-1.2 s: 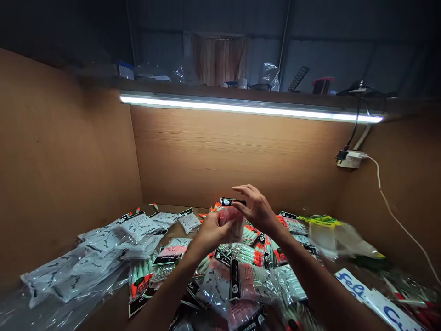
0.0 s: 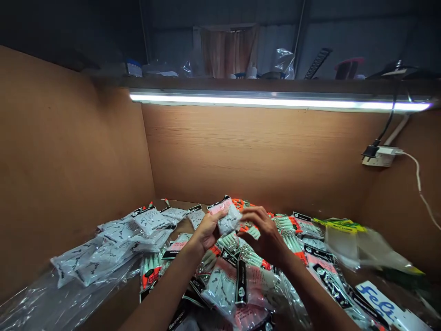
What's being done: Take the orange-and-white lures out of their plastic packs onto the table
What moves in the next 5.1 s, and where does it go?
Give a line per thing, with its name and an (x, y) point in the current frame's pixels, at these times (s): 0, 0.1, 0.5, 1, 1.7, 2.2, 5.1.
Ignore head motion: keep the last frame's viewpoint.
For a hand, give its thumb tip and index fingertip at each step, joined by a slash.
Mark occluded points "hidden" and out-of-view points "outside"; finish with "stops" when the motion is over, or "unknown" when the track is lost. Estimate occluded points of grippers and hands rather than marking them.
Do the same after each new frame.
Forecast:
clear lure pack with black header: (226, 216) (228, 217) (211, 209) (217, 210) (223, 212) (246, 190) hidden
bunch of white plastic lure packs: (114, 245) (114, 245) (114, 245) (114, 245) (114, 245) (114, 245) (126, 246)
left hand: (232, 211)/(232, 209) (232, 211)/(232, 209) (217, 202)/(218, 203) (230, 211)/(233, 210) (231, 216)/(229, 204) (220, 204)/(211, 191) (104, 285)/(114, 240)
right hand: (241, 235)/(238, 227) (240, 236)/(235, 225) (253, 217)/(248, 209) (224, 202)/(223, 201) (232, 202)/(233, 204) (254, 178)/(256, 181) (158, 235)/(140, 217)

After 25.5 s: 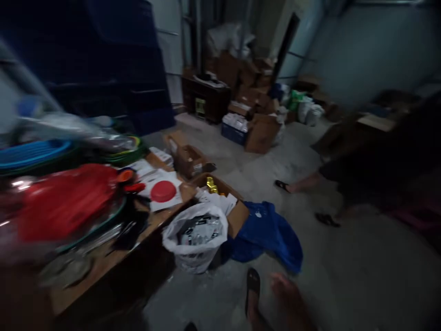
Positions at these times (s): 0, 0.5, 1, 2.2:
large blue plastic bag: (267, 235) (267, 235) (277, 232) (292, 241)

